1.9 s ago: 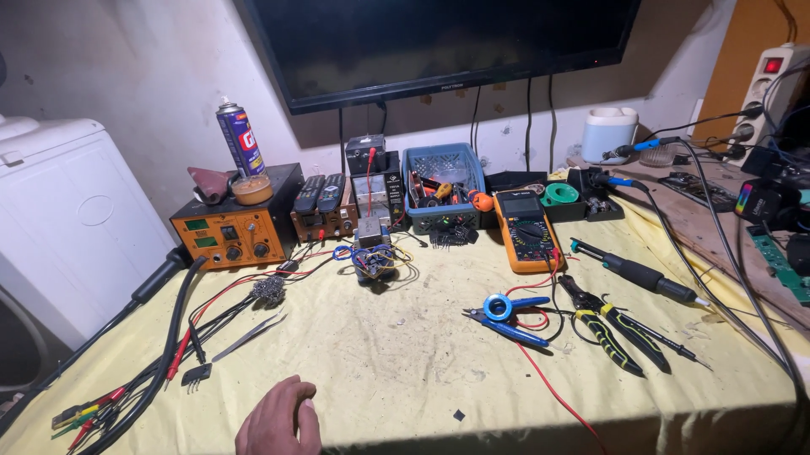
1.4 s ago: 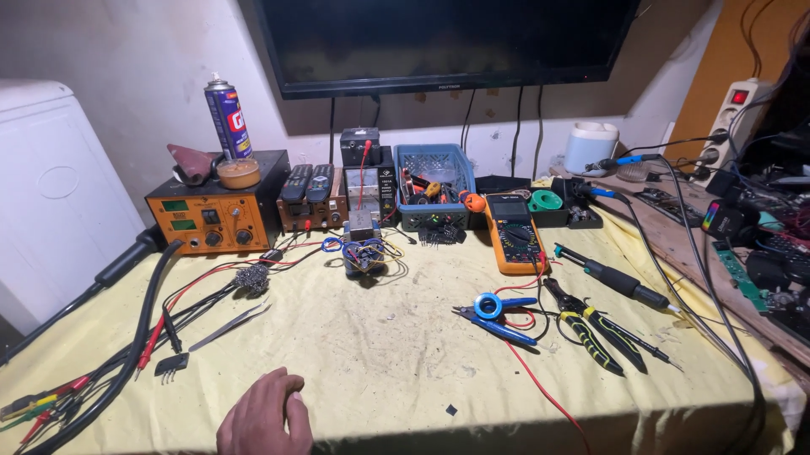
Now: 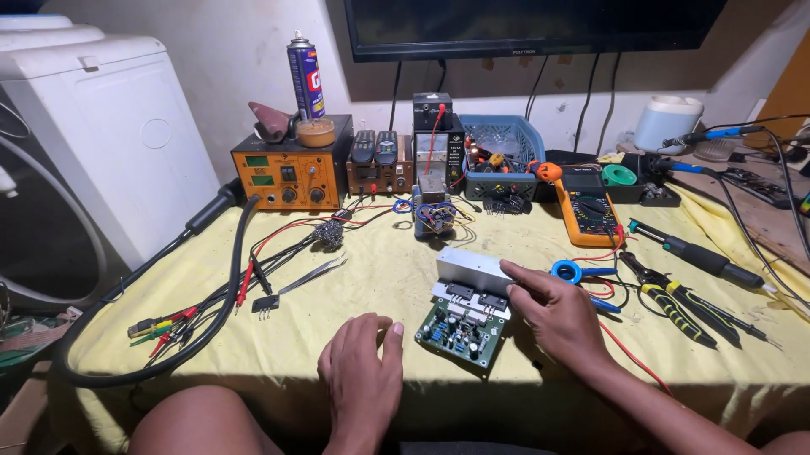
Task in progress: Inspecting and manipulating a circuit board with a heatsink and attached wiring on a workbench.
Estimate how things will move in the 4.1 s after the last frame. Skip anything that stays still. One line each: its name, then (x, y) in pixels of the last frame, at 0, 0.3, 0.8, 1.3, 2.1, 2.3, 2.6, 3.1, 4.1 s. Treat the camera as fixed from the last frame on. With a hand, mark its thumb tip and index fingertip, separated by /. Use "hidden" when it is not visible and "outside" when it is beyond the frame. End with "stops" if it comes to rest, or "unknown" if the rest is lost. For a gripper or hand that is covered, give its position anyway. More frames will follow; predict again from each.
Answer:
green circuit board with aluminum heatsink: (468, 307) (464, 305) (462, 297) (460, 291) (460, 290) (461, 291) (461, 289) (457, 289) (469, 273)
left hand: (397, 328)/(397, 333) (411, 304)/(404, 291) (431, 261)/(430, 254) (417, 269)/(415, 257) (416, 269)/(418, 256) (417, 268)/(419, 255) (416, 266)/(419, 254) (411, 261)/(414, 250) (429, 268)/(431, 273)
right hand: (511, 289)/(504, 263) (504, 288)/(498, 260) (506, 283)/(500, 269) (497, 248)/(489, 236) (502, 258)/(506, 242) (509, 275)/(506, 255) (511, 284)/(497, 263) (512, 286)/(494, 267) (486, 298)/(492, 248)

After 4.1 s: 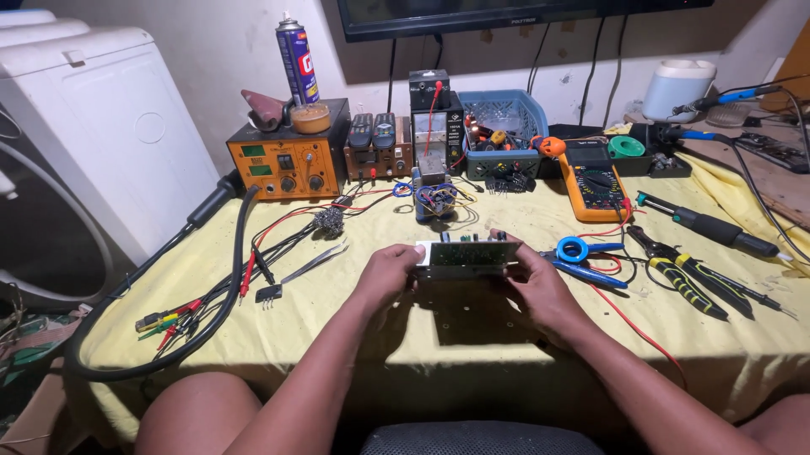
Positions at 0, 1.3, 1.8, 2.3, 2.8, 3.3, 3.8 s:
green circuit board with aluminum heatsink: (466, 257) (461, 236) (460, 242) (460, 242) (460, 262) (452, 265) (442, 267)
left hand: (426, 253)/(428, 258) (440, 238)/(425, 248) (427, 239)/(420, 252) (428, 244)/(420, 248) (427, 286)/(416, 229) (419, 277)/(404, 242) (403, 281)/(396, 248)
right hand: (484, 281)/(488, 230) (464, 269)/(478, 289) (476, 266)/(480, 288) (468, 285)/(465, 276) (491, 279)/(486, 263) (499, 289)/(490, 252) (502, 284)/(485, 253)

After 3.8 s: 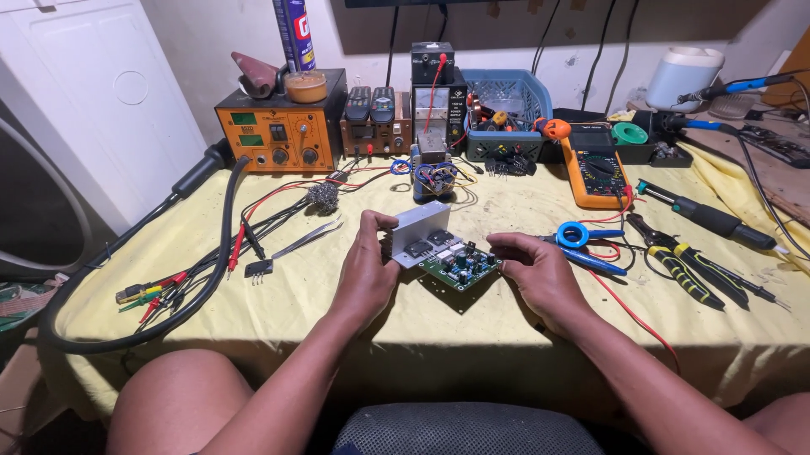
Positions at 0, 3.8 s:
left hand: (399, 262)/(393, 227) (391, 261)/(398, 208)

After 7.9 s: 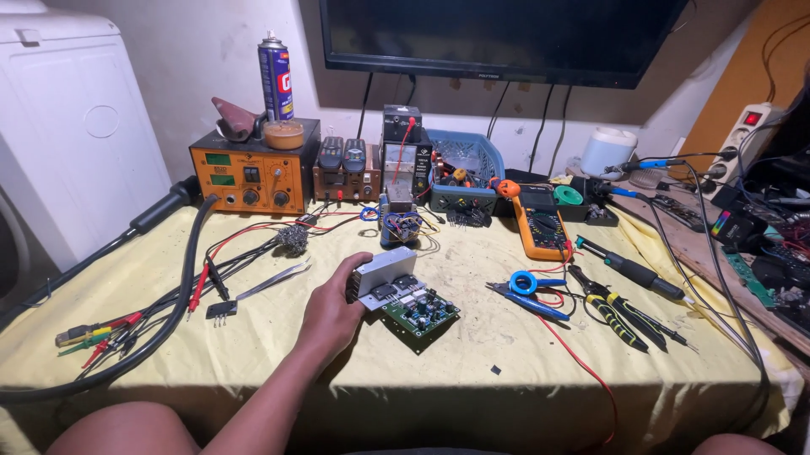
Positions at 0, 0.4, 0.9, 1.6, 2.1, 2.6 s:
green circuit board with aluminum heatsink: (404, 297) (388, 278) (361, 282) stops
left hand: (365, 304)/(370, 256) (357, 292)/(358, 246) (320, 287)/(337, 237) (341, 272)/(338, 246) (332, 267)/(314, 240) (330, 265)/(314, 241)

